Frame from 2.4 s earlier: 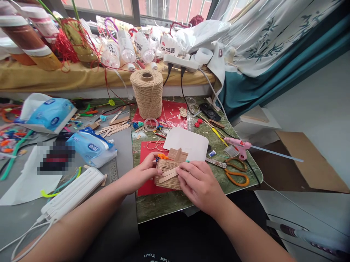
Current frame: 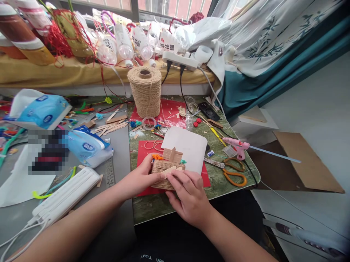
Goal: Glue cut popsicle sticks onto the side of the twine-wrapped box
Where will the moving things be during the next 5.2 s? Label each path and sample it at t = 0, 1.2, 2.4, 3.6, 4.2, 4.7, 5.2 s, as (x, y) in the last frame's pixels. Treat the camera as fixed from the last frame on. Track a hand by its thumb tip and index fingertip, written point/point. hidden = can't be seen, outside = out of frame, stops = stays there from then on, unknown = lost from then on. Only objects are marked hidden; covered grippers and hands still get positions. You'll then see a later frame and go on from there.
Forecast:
twine-wrapped cardboard box: (167, 172) (166, 173) (166, 175) (149, 155) stops
short cut popsicle stick: (168, 171) (166, 172) (166, 174) (150, 154) stops
long popsicle stick: (167, 176) (165, 178) (165, 179) (148, 162) stops
left hand: (166, 173)/(165, 160) (163, 170)/(164, 159) (166, 177)/(164, 160) (148, 157)/(148, 145) (145, 155)/(149, 144) stops
right hand: (171, 191)/(168, 175) (180, 176)/(171, 167) (179, 179)/(170, 170) (157, 173)/(150, 158) (157, 171)/(150, 156) (153, 174)/(148, 156) (154, 173)/(148, 157)

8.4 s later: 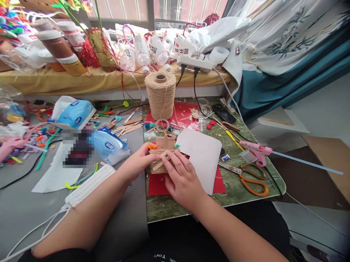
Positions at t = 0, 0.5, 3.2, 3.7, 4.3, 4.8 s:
twine-wrapped cardboard box: (162, 158) (163, 157) (165, 150) stops
short cut popsicle stick: (162, 155) (163, 154) (161, 146) (164, 146) (188, 161) (182, 176)
pink hot glue gun: (258, 151) (258, 151) hidden outside outside (217, 185)
left hand: (161, 155)/(161, 147) (161, 155)/(161, 147) (156, 148)/(155, 145) (161, 153)/(161, 152) (180, 170)/(176, 173) (186, 180)/(181, 183)

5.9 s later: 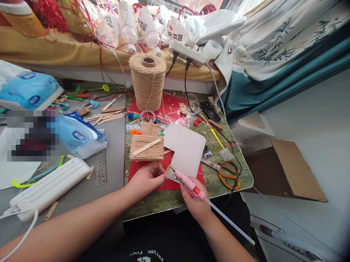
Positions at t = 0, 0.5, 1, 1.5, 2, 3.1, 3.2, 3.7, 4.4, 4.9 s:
left hand: (167, 177)/(164, 176) (171, 176)/(166, 176) (170, 178)/(172, 172) (169, 178)/(170, 170) (170, 175)/(164, 176) (171, 177)/(170, 173) (170, 175)/(169, 172) stops

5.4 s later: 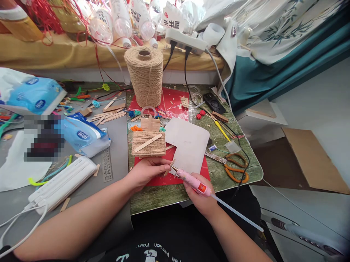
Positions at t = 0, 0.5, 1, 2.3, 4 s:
right hand: (184, 182)/(184, 185) (183, 184)/(187, 189) (182, 186)/(187, 191) (182, 188)/(188, 192) unknown

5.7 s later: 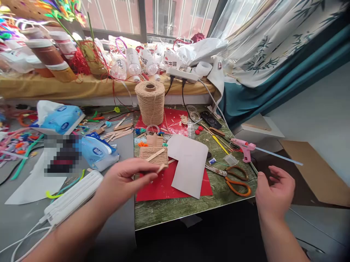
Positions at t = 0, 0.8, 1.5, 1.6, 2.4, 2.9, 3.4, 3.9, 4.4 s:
short cut popsicle stick: (161, 168) (151, 148) (150, 148) (148, 150) (147, 152) stops
left hand: (156, 175)/(159, 168) (147, 151)/(151, 150) (142, 151)/(146, 149) (138, 151)/(142, 150) (138, 157)/(142, 156) stops

